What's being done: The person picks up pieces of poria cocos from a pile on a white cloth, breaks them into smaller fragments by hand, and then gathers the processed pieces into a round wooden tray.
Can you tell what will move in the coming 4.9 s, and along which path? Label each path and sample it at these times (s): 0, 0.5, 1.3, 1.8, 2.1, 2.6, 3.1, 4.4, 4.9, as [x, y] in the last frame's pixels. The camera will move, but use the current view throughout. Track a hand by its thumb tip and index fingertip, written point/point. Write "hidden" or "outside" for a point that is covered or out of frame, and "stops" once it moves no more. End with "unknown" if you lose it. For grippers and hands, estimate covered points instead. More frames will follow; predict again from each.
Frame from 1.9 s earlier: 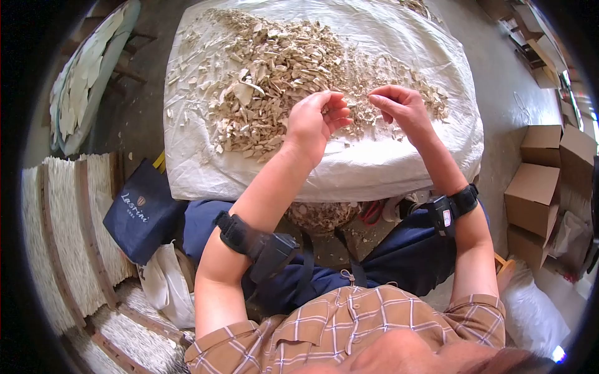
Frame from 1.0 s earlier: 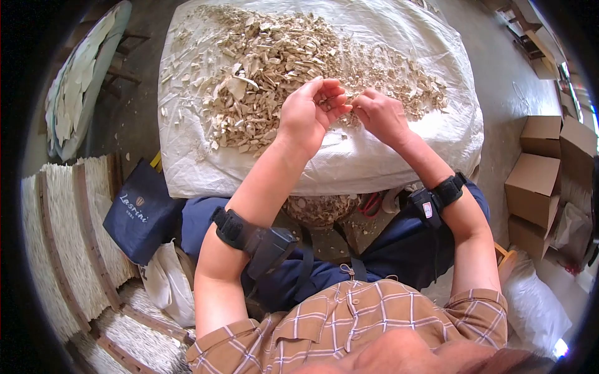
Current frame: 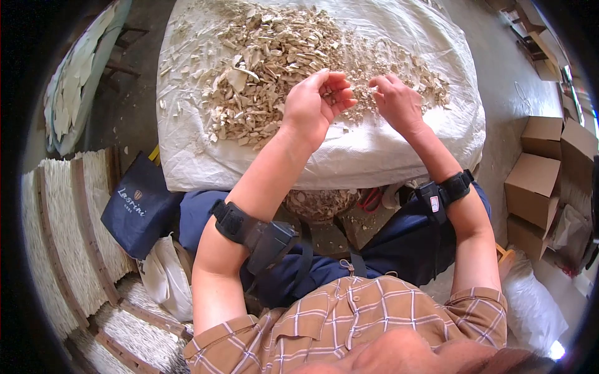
handful of small poria cocos bits: [329, 97] [326, 94] [341, 109] [333, 102] [328, 97] [349, 111] [321, 90] [321, 90] [340, 105]
left hand: [324, 71]/[341, 76] [320, 70]/[338, 75] [341, 88]/[357, 91] unknown
right hand: [378, 90]/[377, 90] [370, 106]/[372, 107] [372, 87]/[369, 87] [372, 105]/[373, 106] [372, 105]/[376, 108] [375, 103]/[369, 98] [383, 97]/[375, 97] [377, 99]/[378, 100] [387, 91]/[382, 92]

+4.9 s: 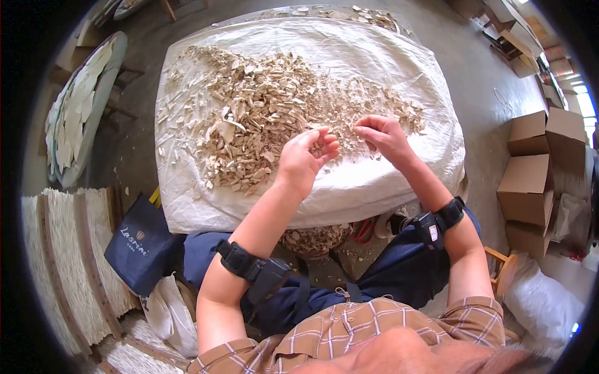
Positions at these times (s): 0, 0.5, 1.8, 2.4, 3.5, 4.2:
handful of small poria cocos bits: [316, 150] [307, 142] [300, 132] [299, 135] hidden hidden
left hand: [314, 131]/[326, 130] [303, 125]/[315, 122] [293, 113]/[309, 110] [291, 113]/[308, 111] [351, 143]/[355, 145] [319, 125]/[332, 126]
right hand: [358, 130]/[354, 132] [344, 128]/[345, 127] [367, 125]/[365, 121] [351, 123]/[350, 122] [369, 139]/[363, 132] [349, 166]/[346, 164]

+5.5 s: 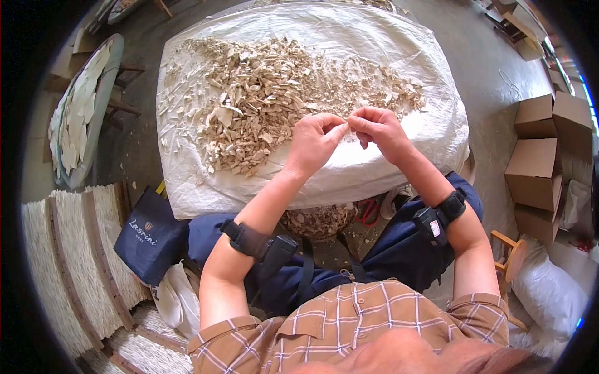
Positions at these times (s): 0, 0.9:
left hand: [346, 126]/[345, 125] [345, 113]/[346, 122]

